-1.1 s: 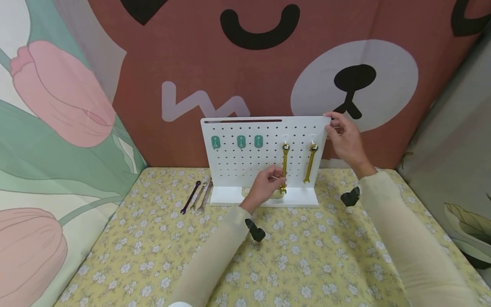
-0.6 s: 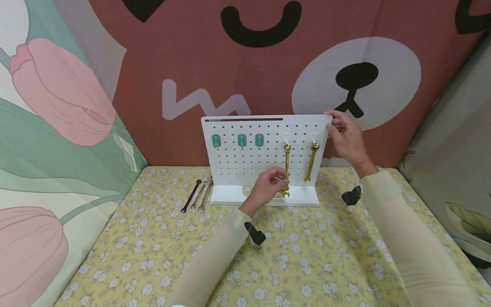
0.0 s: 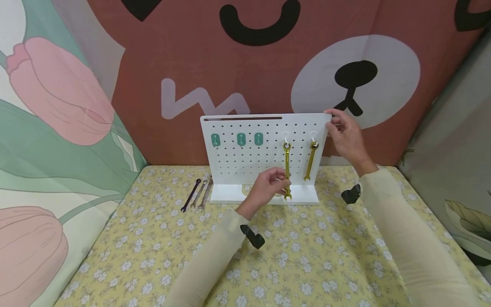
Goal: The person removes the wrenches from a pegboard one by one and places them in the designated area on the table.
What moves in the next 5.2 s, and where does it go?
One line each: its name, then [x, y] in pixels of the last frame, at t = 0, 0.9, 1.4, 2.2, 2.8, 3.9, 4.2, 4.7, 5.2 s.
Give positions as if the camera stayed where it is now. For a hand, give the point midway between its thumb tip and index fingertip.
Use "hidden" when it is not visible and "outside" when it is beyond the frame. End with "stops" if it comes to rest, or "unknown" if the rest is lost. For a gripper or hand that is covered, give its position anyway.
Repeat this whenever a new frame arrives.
gold combination wrench: [288, 171] [290, 171] [291, 170] [288, 169] [273, 171] [219, 181] [207, 181] [190, 185] [184, 187]
left hand: [292, 179] [296, 178] [297, 176] [294, 177] [277, 180] [222, 189] [210, 187] [191, 189] [184, 191]

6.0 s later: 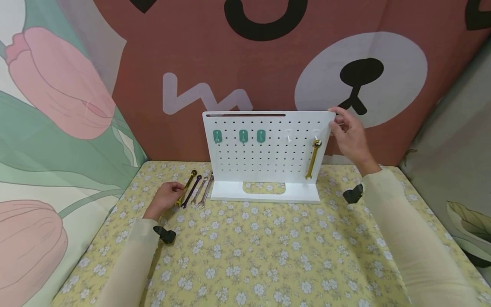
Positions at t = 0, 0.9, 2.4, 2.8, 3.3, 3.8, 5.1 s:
gold combination wrench: [313, 159] [313, 159] [313, 159] [313, 159] [313, 159] [313, 159] [316, 170]
left hand: [186, 190] [187, 191] [239, 181] [268, 175] [295, 170] [311, 164] [321, 170]

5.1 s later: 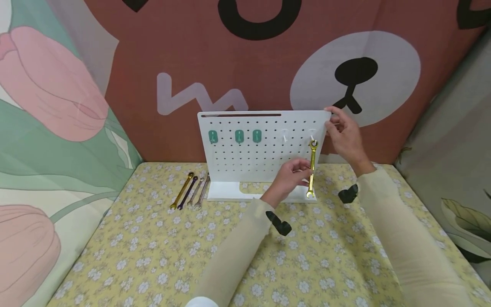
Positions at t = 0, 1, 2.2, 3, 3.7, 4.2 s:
gold combination wrench: [312, 169] [314, 169] [310, 170] [264, 183] [209, 181] [177, 180]
left hand: [317, 169] [318, 165] [313, 166] [266, 180] [212, 178] [181, 175]

